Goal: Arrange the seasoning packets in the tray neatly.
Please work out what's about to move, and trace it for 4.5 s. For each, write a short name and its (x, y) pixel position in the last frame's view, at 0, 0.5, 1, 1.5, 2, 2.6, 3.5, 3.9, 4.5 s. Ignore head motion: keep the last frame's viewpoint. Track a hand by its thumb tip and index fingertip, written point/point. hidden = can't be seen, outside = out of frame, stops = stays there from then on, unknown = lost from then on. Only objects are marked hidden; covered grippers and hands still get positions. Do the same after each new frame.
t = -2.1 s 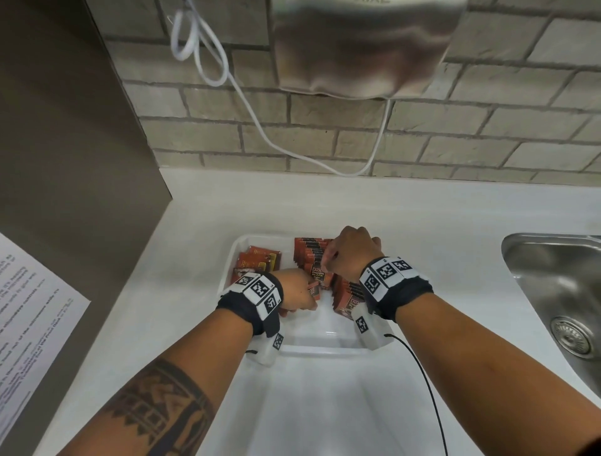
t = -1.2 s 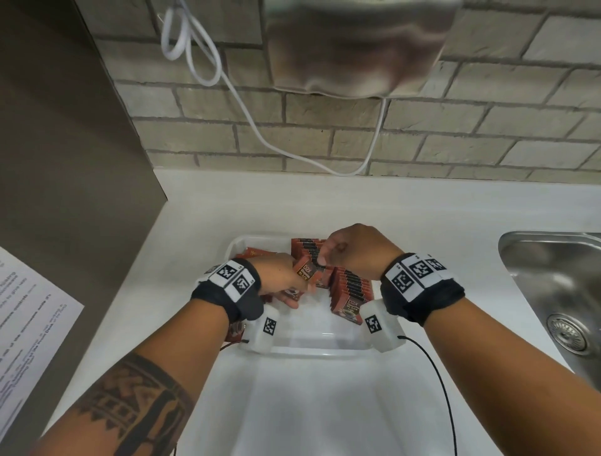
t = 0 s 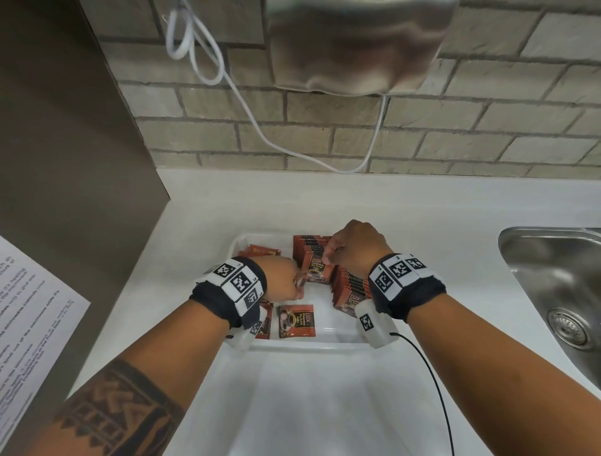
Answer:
small handful of orange seasoning packets: (300, 280) (310, 283) (319, 285) (318, 284) hidden hidden (313, 285) (319, 282) (319, 281)
left hand: (296, 290)/(294, 293) (311, 297)/(311, 292) (314, 299)/(313, 292) (313, 296)/(309, 295) (300, 313)/(297, 291) (297, 314)/(297, 287) (316, 306)/(300, 303) (320, 305)/(309, 300) (320, 301)/(305, 303)
right hand: (330, 256)/(324, 261) (327, 262)/(329, 265) (333, 253)/(331, 257) (337, 261)/(337, 263) (342, 264)/(334, 270) (347, 272)/(339, 279) (325, 260)/(332, 260) (324, 260)/(326, 255) (330, 255)/(329, 254)

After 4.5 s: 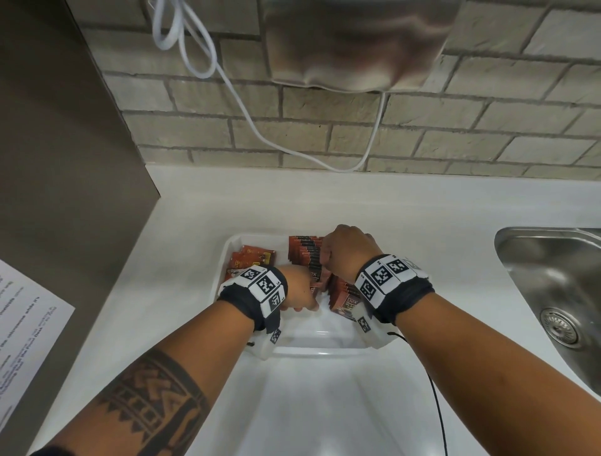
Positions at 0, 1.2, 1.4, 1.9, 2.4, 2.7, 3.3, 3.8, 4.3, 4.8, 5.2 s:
small handful of orange seasoning packets: (316, 283) (277, 269) (285, 282) (316, 293) (320, 289) (317, 286) (315, 256) (316, 282) (320, 283) (322, 284) hidden
left hand: (316, 304)/(301, 306) (289, 287)/(281, 283) (294, 300)/(287, 297) (319, 313)/(306, 305) (322, 309)/(307, 313) (311, 306)/(305, 305) (323, 284)/(319, 266) (316, 298)/(293, 303) (319, 308)/(313, 301) (318, 304)/(309, 299) (230, 277)/(250, 277)
right hand: (327, 257)/(326, 256) (327, 252)/(325, 254) (328, 262)/(323, 266) (324, 271)/(325, 265) (329, 272)/(325, 271) (332, 262)/(325, 270) (331, 246)/(328, 248) (330, 271)/(327, 278) (329, 276)/(326, 279) (335, 264)/(329, 267) (282, 292)/(284, 299)

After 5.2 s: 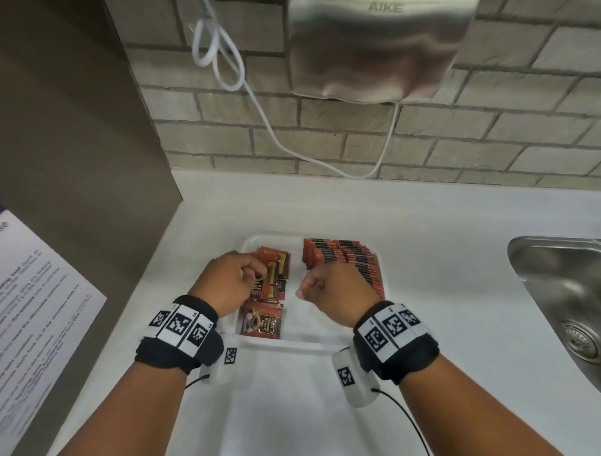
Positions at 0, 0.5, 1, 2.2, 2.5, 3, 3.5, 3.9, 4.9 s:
stack of orange seasoning packets: (272, 267) (272, 267) (272, 267) (272, 267) (268, 254) (262, 254) (290, 219) (310, 204) (316, 220)
loose pile of orange seasoning packets: (262, 315) (262, 315) (270, 315) (261, 319) (260, 316) (256, 314) (264, 307) (269, 317) (273, 320)
left hand: (250, 273)/(268, 274) (238, 279)/(253, 276) (245, 275)/(258, 275) (248, 305)/(250, 297) (254, 307)/(250, 296) (253, 306)/(249, 296) (262, 291)/(246, 287) (292, 285)/(288, 261) (298, 291)/(282, 275)
right hand: (298, 289)/(301, 295) (265, 312)/(280, 294) (266, 316)/(277, 302) (264, 264)/(275, 257) (271, 252)/(281, 250) (260, 267)/(262, 267) (288, 220)/(292, 215) (307, 208)/(312, 198) (312, 221)/(319, 211)

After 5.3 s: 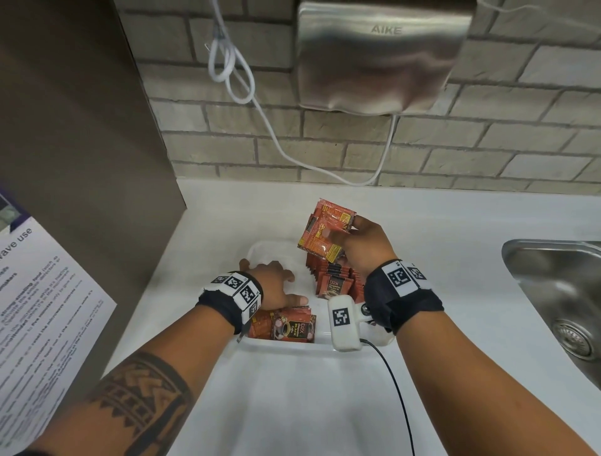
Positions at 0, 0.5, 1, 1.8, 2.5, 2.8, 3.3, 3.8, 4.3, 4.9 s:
stack of orange seasoning packets: (326, 229) (328, 236) (338, 248) (312, 242) (300, 241) (305, 246) (308, 252) (306, 246) (313, 243) (311, 241)
left hand: (307, 297)/(293, 278) (319, 204)/(331, 219) (334, 232)/(342, 219) (316, 236)/(310, 215) (305, 238)/(302, 215) (321, 245)/(312, 224) (313, 240)/(315, 233) (304, 219)/(311, 224) (321, 235)/(314, 221) (322, 240)/(314, 221)
right hand: (323, 230)/(328, 222) (329, 238)/(330, 228) (348, 246)/(352, 234) (349, 258)/(327, 246) (352, 237)/(341, 226) (332, 237)/(326, 229) (337, 247)/(329, 230) (331, 242)/(328, 238) (338, 227)/(339, 217) (318, 278)/(316, 254)

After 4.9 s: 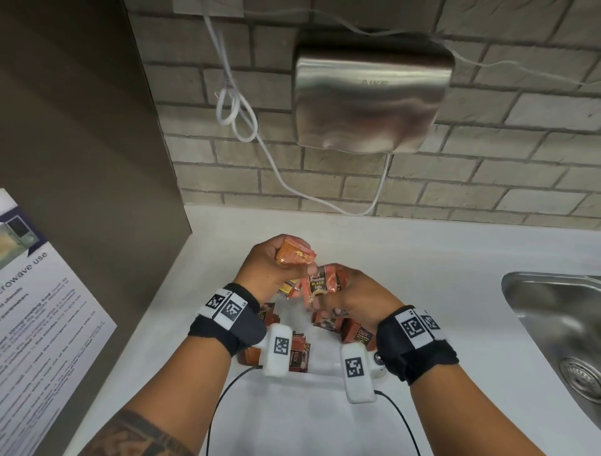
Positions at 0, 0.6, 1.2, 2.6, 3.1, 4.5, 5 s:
stack of orange seasoning packets: (304, 270) (300, 279) (302, 271) (298, 271) (295, 268) (327, 275) (339, 280)
left hand: (315, 269)/(308, 250) (317, 260)/(314, 265) (300, 249)/(305, 257) (305, 267)/(300, 237) (290, 257)/(298, 247) (312, 277)/(317, 265) (298, 258)/(293, 243)
right hand: (310, 306)/(309, 282) (312, 283)/(315, 263) (324, 273)/(319, 268) (313, 275)/(318, 257) (332, 257)/(328, 242) (321, 260)/(321, 254) (321, 268)/(318, 267)

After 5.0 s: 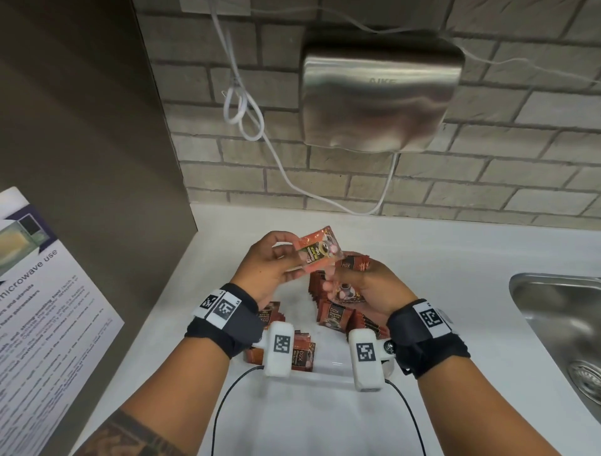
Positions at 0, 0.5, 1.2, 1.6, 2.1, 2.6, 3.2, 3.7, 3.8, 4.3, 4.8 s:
stack of orange seasoning packets: (346, 280) (336, 277) (329, 271) (326, 276) (311, 275) (271, 271) (280, 297) (285, 294) (284, 296) (299, 283) (317, 295)
orange and black seasoning packet: hidden hidden hidden hidden (320, 272) (300, 263) (293, 276) stops
left hand: (304, 258)/(299, 242) (322, 266)/(339, 239) (333, 301)/(342, 231) (347, 269)/(352, 252) (334, 290)/(330, 264) (289, 275)/(285, 257) (293, 294)/(293, 293) (297, 291)/(298, 291) (294, 292)/(299, 291) (316, 290)/(316, 283) (334, 317)/(331, 295)
right hand: (327, 268)/(324, 266) (317, 285)/(312, 276) (323, 270)/(320, 270) (329, 280)/(319, 271) (324, 264)/(324, 256) (319, 250)/(314, 250) (304, 267)/(303, 267) (301, 266)/(300, 262) (303, 256)/(303, 254) (306, 276)/(307, 269) (326, 289)/(331, 286)

